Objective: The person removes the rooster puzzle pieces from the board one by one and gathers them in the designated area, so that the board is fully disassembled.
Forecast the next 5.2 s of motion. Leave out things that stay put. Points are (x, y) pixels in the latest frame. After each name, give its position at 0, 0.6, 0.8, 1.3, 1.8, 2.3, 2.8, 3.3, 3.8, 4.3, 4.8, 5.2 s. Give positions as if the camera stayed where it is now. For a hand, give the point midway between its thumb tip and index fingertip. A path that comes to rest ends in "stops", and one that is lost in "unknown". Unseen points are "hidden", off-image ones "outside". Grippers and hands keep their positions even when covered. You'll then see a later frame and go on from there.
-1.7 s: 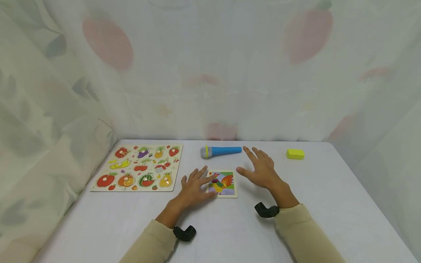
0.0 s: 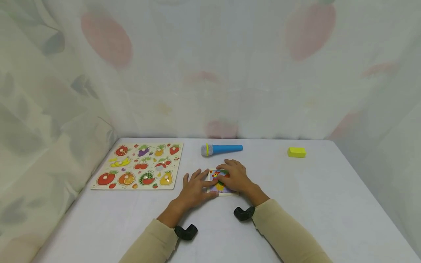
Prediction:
rooster head puzzle piece: (214, 174) (214, 174) (214, 174) (215, 173) (214, 173) (214, 174) (215, 171) (226, 164) (246, 163) (266, 162) (270, 168) (269, 170)
right hand: (213, 174) (210, 175) (210, 175) (211, 174) (211, 173) (209, 173) (210, 169) (222, 165) (244, 161) (265, 162) (270, 166) (268, 167)

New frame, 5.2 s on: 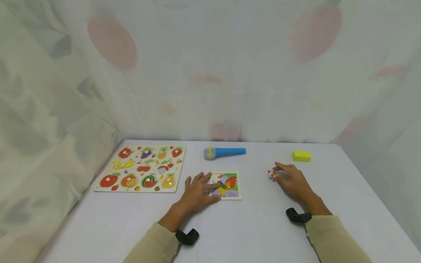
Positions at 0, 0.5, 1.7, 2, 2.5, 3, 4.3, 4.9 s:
right hand: (272, 171) (272, 171) (251, 157) (237, 160) (227, 165) (223, 172) (219, 179) (219, 179)

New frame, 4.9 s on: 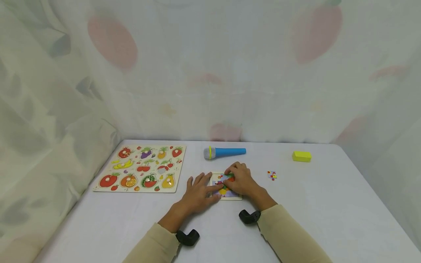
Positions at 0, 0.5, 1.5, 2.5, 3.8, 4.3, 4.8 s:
light blue puzzle piece: (224, 178) (224, 177) (224, 177) (234, 169) (290, 170) (291, 176) (291, 177)
right hand: (220, 179) (219, 179) (221, 177) (232, 170) (289, 170) (290, 175) (290, 172)

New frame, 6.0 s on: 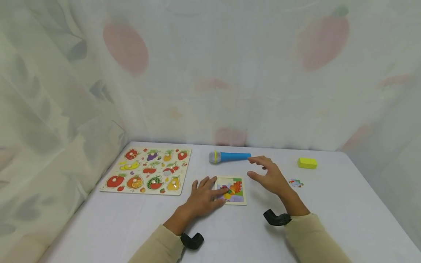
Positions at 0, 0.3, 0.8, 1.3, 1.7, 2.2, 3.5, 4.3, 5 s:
green and orange puzzle piece: (238, 183) (238, 183) (238, 183) (238, 183) (238, 182) (238, 182) (237, 180) (271, 174) (308, 179)
right hand: (243, 166) (235, 171) (231, 181) (230, 184) (230, 184) (230, 183) (232, 179) (268, 174) (307, 178)

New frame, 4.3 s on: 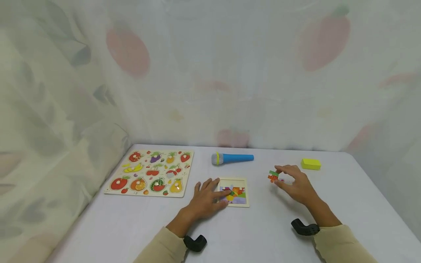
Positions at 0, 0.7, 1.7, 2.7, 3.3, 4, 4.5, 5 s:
green and orange puzzle piece: (274, 176) (312, 181) (318, 187) stops
right hand: (271, 176) (311, 179) (319, 183) (273, 163) (245, 165) (223, 176) (220, 186) (220, 193)

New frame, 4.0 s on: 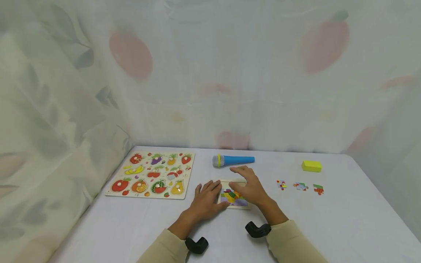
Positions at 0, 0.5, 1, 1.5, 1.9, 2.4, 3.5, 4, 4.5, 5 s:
purple multicolored puzzle piece: (226, 194) (226, 194) (226, 194) (226, 193) (227, 191) (227, 191) (227, 193) (228, 192) (240, 182) (261, 179)
right hand: (224, 177) (221, 187) (221, 195) (223, 193) (226, 192) (226, 191) (222, 193) (221, 192) (233, 181) (257, 179)

